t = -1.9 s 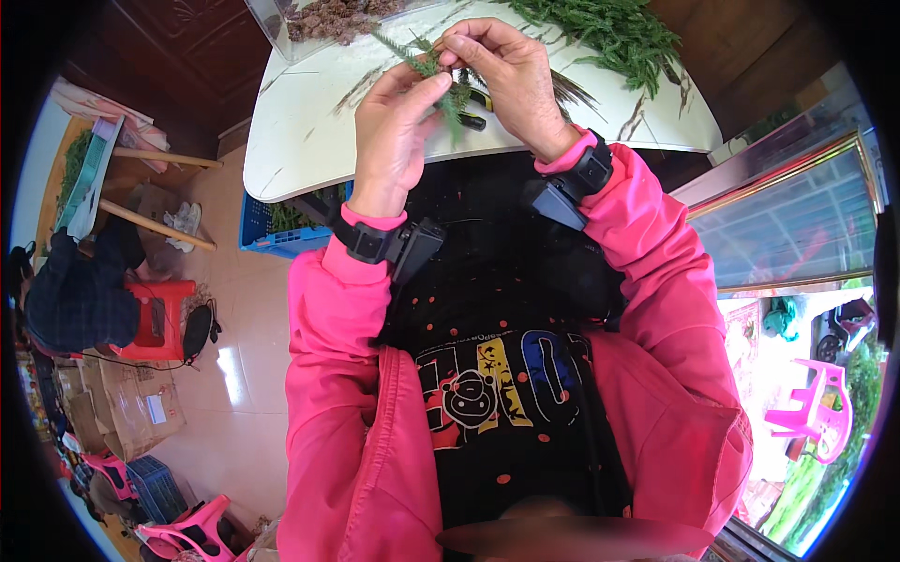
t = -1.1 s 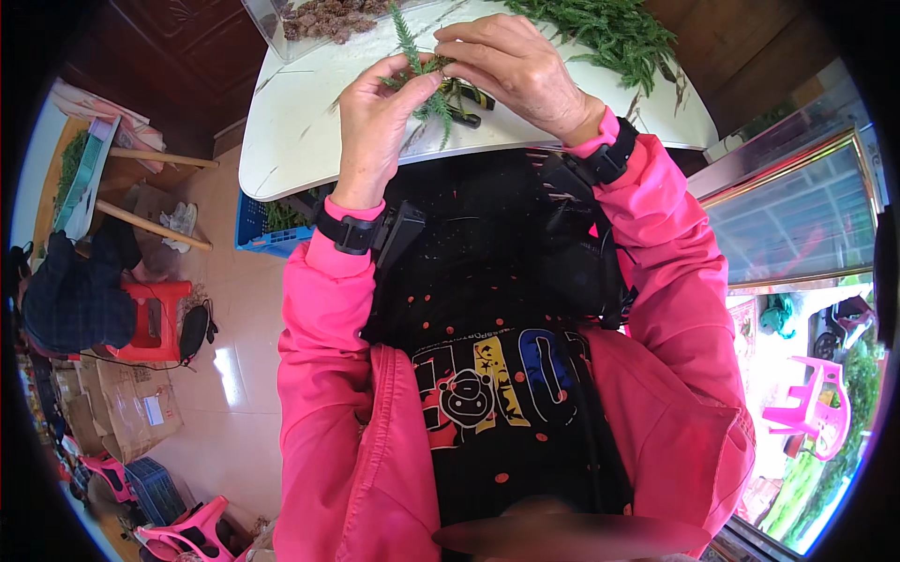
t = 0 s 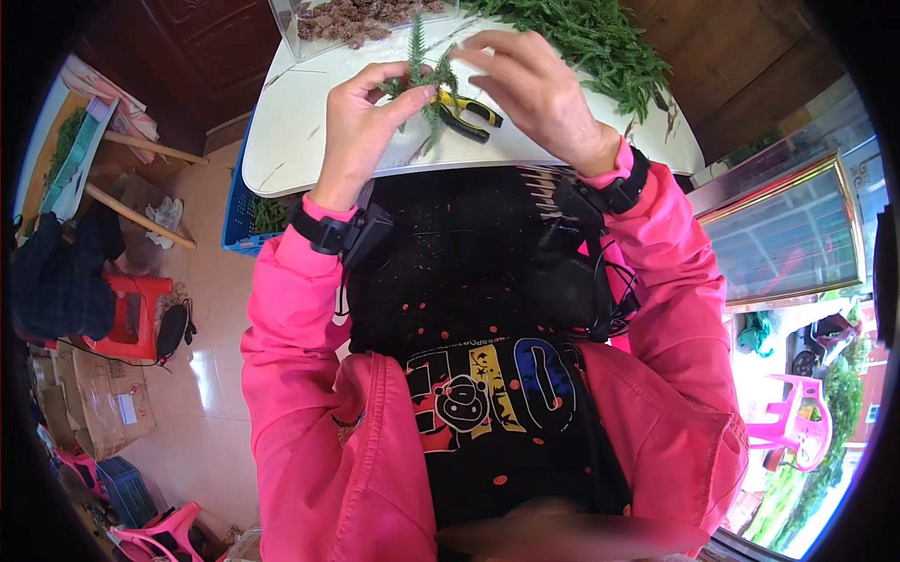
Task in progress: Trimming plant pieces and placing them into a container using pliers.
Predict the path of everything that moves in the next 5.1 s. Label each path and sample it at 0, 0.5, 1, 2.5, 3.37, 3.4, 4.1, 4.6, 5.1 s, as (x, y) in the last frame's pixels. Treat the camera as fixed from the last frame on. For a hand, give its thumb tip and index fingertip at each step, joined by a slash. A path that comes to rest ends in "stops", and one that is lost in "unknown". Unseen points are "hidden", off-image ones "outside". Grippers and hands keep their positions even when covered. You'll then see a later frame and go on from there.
green fir sprig with wired pine cone: (427, 87) (436, 90) (432, 92) (444, 102) (452, 108) (453, 109) (461, 111) (455, 105) (455, 104)
left hand: (432, 93)/(427, 77) (436, 102)/(432, 80) (432, 96)/(432, 77) (439, 106)/(441, 87) (445, 112)/(447, 94) (446, 113)/(448, 94) (454, 115)/(457, 99) (449, 111)/(454, 94) (445, 114)/(453, 96)
right hand: (474, 84)/(464, 58) (471, 99)/(462, 74) (483, 76)/(477, 53) (493, 80)/(488, 74) (505, 88)/(513, 71) (506, 92)/(514, 73) (513, 107)/(521, 91) (519, 104)/(522, 82) (510, 97)/(508, 75)

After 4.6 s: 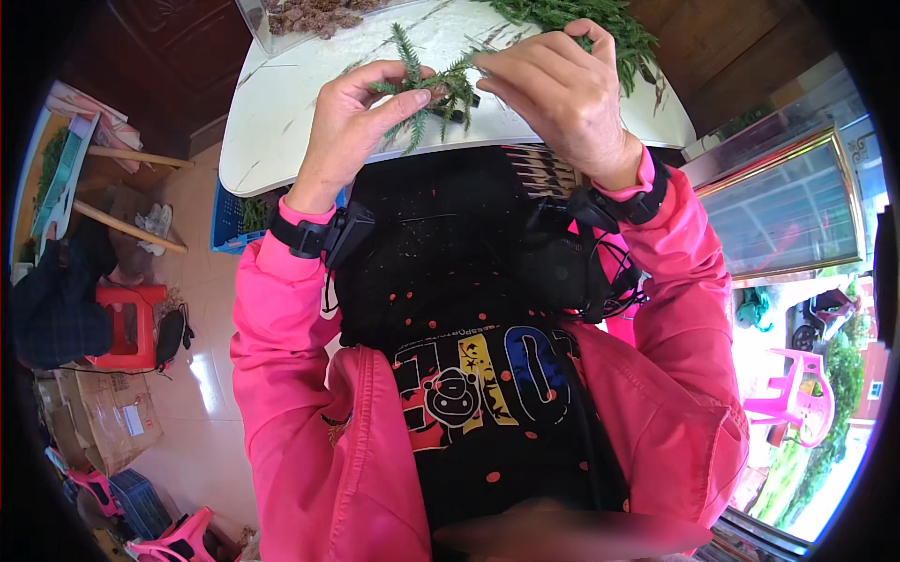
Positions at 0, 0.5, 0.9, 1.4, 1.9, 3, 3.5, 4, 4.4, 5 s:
green fir sprig with wired pine cone: (429, 87) (429, 87) (344, 41) (324, 38) (294, 37) (329, 34) (338, 35) (346, 40) (347, 40) (364, 48)
yellow and black pliers: (453, 103) (453, 103) (453, 103) (409, 90) (440, 21) (415, 8) (417, 54) (426, 61) (423, 58) (383, 88)
left hand: (423, 94)/(429, 76) (419, 97)/(427, 78) (337, 55)/(339, 30) (319, 47)/(321, 20) (278, 46)/(278, 29) (324, 43)/(322, 22) (340, 48)/(337, 26) (348, 57)/(347, 31) (349, 59)/(347, 32) (360, 63)/(352, 42)
right hand: (496, 83)/(498, 59) (486, 75)/(483, 53) (448, 98)/(446, 63) (444, 97)/(452, 83) (483, 61)/(475, 72) (514, 62)/(455, 61) (461, 89)/(427, 84) (462, 97)/(442, 96) (458, 92)/(438, 91) (428, 118)/(402, 132)

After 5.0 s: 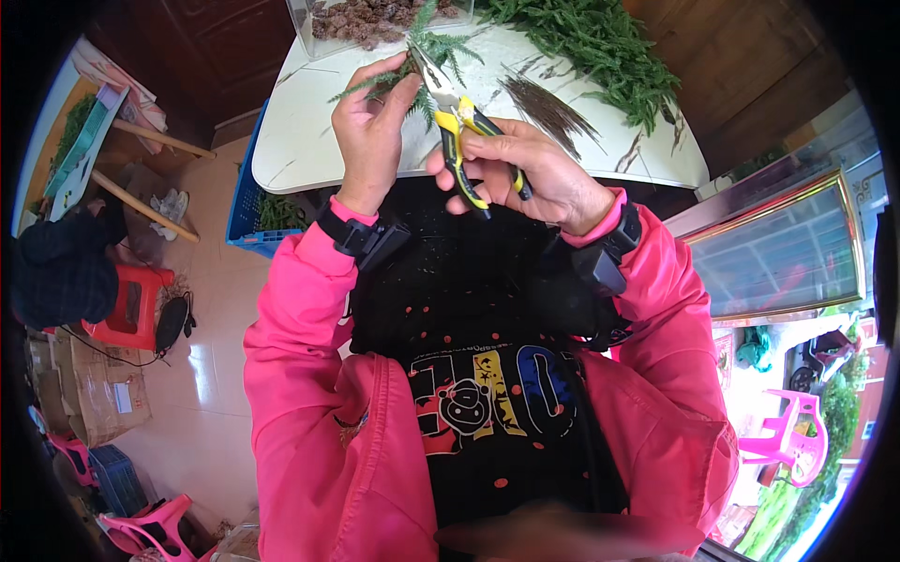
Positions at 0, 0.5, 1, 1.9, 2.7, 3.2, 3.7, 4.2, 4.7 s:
green fir sprig with wired pine cone: (418, 67) (419, 67) (425, 69) (418, 70) (428, 105) (424, 114) (422, 111) (419, 111) (179, 130)
yellow and black pliers: (454, 112) (463, 117) (470, 126) (452, 130) (465, 166) (472, 166) (474, 171) (471, 170) (457, 112)
left hand: (412, 81)/(406, 59) (412, 82)/(403, 60) (415, 85)/(407, 61) (414, 87)/(402, 65) (394, 88)/(415, 91) (410, 103)/(412, 107) (416, 98)/(407, 106) (416, 102)/(407, 108) (168, 132)/(175, 136)
right hand: (474, 142)/(449, 152) (502, 160)/(476, 157) (504, 159)/(492, 168) (484, 164)/(432, 160) (490, 201)/(473, 204) (504, 184)/(489, 176) (506, 197)/(495, 201) (500, 196)/(483, 198) (478, 142)/(483, 142)

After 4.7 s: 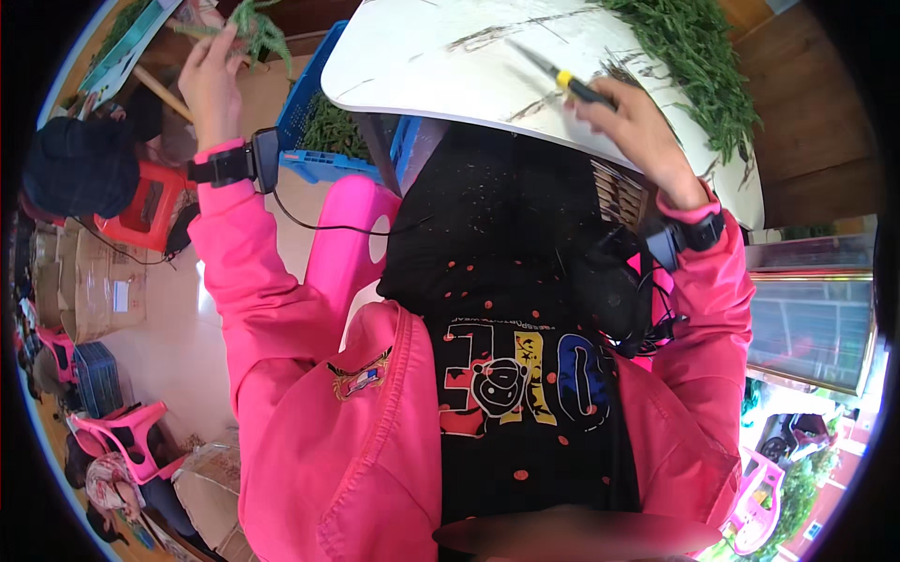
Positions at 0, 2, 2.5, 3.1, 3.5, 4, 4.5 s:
yellow and black pliers: (565, 80) (544, 63) stops
thin brown wire: hidden hidden (663, 80) (824, 220) (792, 275) (768, 270) hidden
left hand: (235, 25)/(241, 32) (452, 70)/(458, 65) (448, 9)/(450, 4) outside outside outside (160, 527)/outside
right hand: (579, 116)/(580, 118) (663, 111)/(662, 114) (676, 79)/(669, 81) (820, 219)/(823, 229) unknown

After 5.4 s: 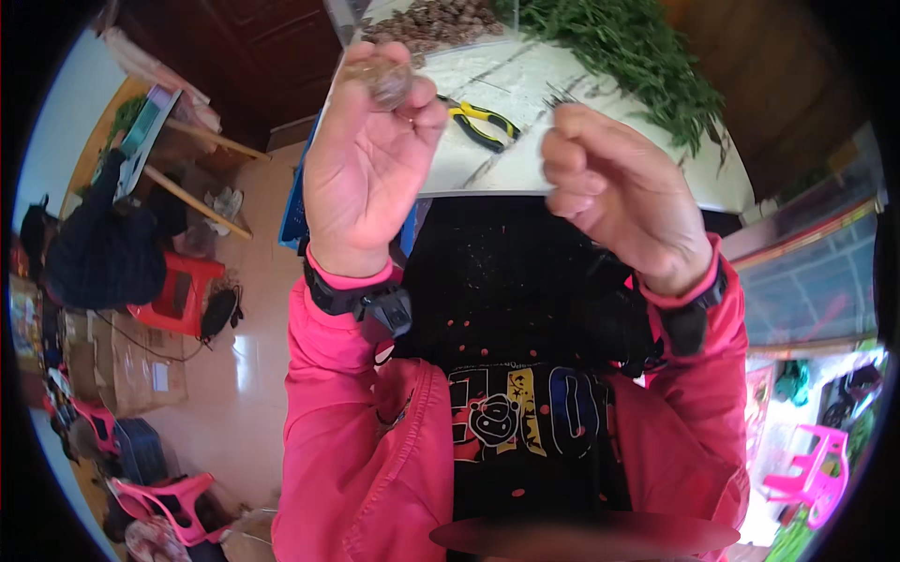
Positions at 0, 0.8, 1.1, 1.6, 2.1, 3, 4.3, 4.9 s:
thin brown wire: hidden (489, 127) (501, 138) (509, 138) (516, 133) (517, 120) (526, 148) (501, 123)
small brown pine cone: (382, 81) (474, 112) (478, 115) (488, 128) (492, 148) (505, 136) (505, 159) (502, 141)
left hand: (328, 105)/(330, 66) (459, 125)/(458, 83) (465, 129)/(466, 82) (459, 116)/(477, 100) (467, 124)/(492, 122) (501, 133)/(511, 116) (497, 147)/(523, 140) (494, 137)/(501, 125)
right hand: (598, 111)/(590, 121) (513, 161)/(508, 159) (517, 154)/(516, 154) (523, 143)/(526, 130) (527, 127)/(529, 118) (537, 108)/(530, 112) (535, 158)/(516, 106) (514, 132)/(508, 123)

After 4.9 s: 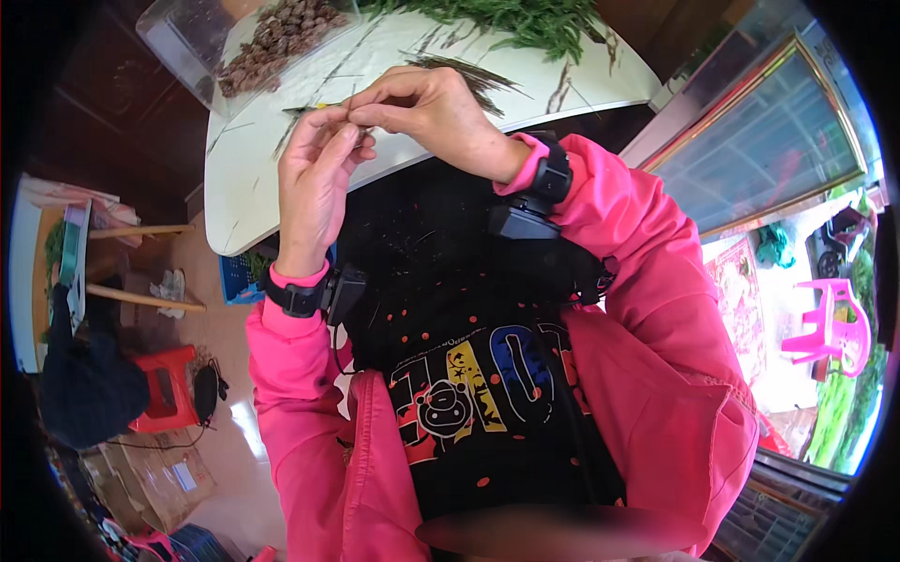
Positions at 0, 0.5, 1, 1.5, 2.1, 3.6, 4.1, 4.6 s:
thin brown wire: (347, 112) (510, 50) (644, 35) (580, 15) (554, 22) (396, 45) (399, 47) hidden
small brown pine cone: (354, 129) outside (628, 28) (571, 30) (550, 37) (406, 61) (411, 63) hidden
green fir sprig: hidden hidden hidden hidden hidden (319, 57) (256, 4) (263, 107)
green fir sprig: hidden hidden hidden hidden hidden (338, 60) (298, 79) hidden
heap of green fir sprigs: (506, 14) (506, 14) outside outside stops
left hand: (344, 130)/(349, 114) (474, 31)/(479, 26) (500, 29)/(515, 22) (372, 32)/(384, 34) (454, 16)/(450, 17) (315, 59)/(322, 44) (248, 20)/(249, 11) (252, 118)/(247, 86)
right hand: (362, 116)/(354, 109) outside (651, 21)/(640, 13) (588, 16)/(578, 12) (563, 20)/(553, 17) (404, 43)/(405, 42) (406, 42)/(408, 43) (297, 115)/(297, 102)

